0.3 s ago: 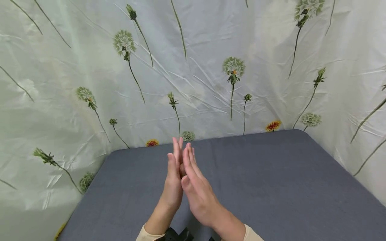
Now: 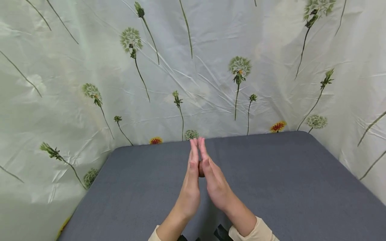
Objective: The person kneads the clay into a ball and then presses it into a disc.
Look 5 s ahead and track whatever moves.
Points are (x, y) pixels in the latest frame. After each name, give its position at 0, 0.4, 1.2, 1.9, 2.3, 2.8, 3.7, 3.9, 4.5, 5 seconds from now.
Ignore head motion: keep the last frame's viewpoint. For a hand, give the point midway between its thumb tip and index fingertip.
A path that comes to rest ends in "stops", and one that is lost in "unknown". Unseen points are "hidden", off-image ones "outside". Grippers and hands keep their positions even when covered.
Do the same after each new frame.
brown clay ball: (201, 169) (185, 171) (193, 170) (204, 170) (181, 172) (196, 169) (185, 171) (184, 170) (180, 173) (202, 170)
left hand: (187, 147) (173, 142) (181, 146) (188, 149) (164, 139) (182, 146) (169, 141) (170, 142) (163, 141) (187, 150)
right hand: (200, 149) (187, 158) (192, 154) (201, 148) (183, 161) (198, 151) (189, 157) (187, 160) (185, 164) (202, 150)

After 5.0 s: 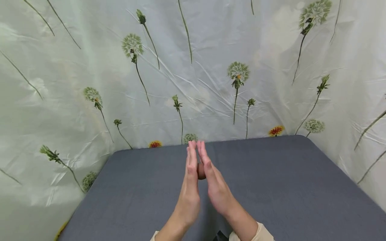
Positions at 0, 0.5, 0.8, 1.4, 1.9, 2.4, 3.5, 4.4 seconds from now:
brown clay ball: (201, 171) (183, 171) (206, 171) (197, 172) (179, 173) (183, 173) (187, 171) (191, 170)
left hand: (187, 152) (168, 143) (192, 154) (182, 149) (166, 143) (165, 143) (171, 144) (177, 146)
right hand: (201, 152) (187, 161) (201, 150) (197, 154) (182, 167) (186, 161) (186, 161) (192, 157)

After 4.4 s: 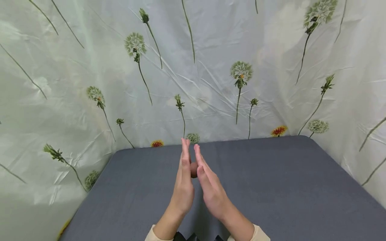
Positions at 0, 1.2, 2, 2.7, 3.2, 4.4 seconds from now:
brown clay ball: (194, 170) (188, 168) (181, 170) (185, 172) (207, 173) (250, 193)
left hand: (180, 146) (174, 145) (160, 142) (172, 143) (182, 151) (167, 174)
right hand: (195, 157) (190, 160) (184, 165) (182, 171) (204, 171) (248, 191)

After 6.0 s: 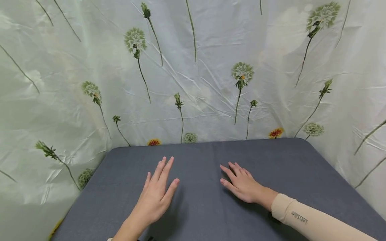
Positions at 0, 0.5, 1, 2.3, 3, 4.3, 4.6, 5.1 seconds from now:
right hand: (219, 174) (215, 175) (212, 175) (214, 174) (213, 176) (210, 179) stops

